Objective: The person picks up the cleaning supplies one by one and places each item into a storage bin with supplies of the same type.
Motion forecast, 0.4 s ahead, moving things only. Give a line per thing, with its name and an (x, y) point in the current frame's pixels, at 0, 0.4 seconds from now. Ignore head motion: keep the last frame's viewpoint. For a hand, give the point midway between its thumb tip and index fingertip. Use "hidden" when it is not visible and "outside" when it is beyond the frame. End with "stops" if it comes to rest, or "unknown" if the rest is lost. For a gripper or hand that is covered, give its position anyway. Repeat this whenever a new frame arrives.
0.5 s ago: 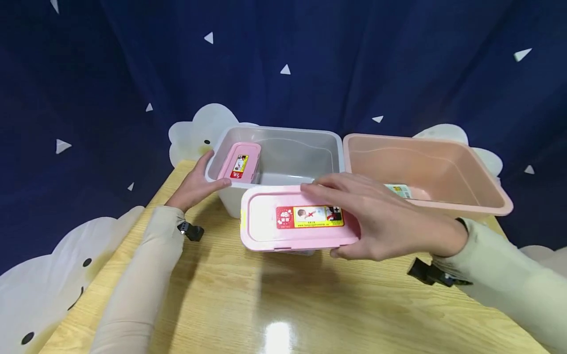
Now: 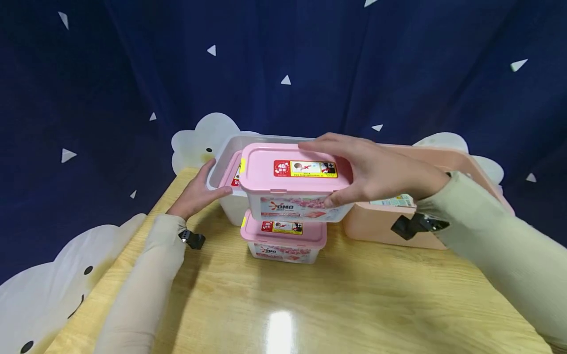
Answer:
pink-lidded OMO detergent box: (296, 181) (292, 159)
right hand: (314, 174) (310, 150)

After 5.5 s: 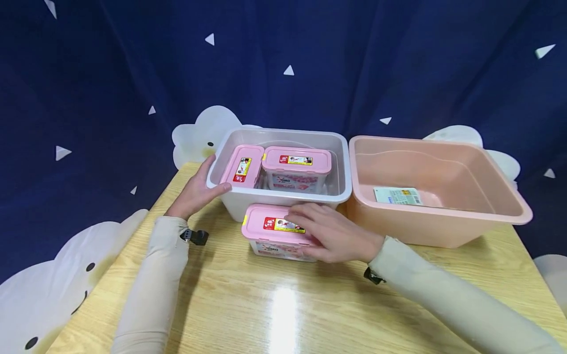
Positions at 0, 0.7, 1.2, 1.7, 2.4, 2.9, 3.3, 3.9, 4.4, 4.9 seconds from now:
pink-lidded OMO detergent box: (285, 232) (285, 232) (281, 238) (281, 238) (280, 239) (281, 240) (280, 243) (279, 246) (282, 223) (289, 157)
right hand: (293, 234) (286, 230) (281, 236) (281, 237) (282, 240) (283, 241) (283, 243) (283, 248) (297, 221) (302, 155)

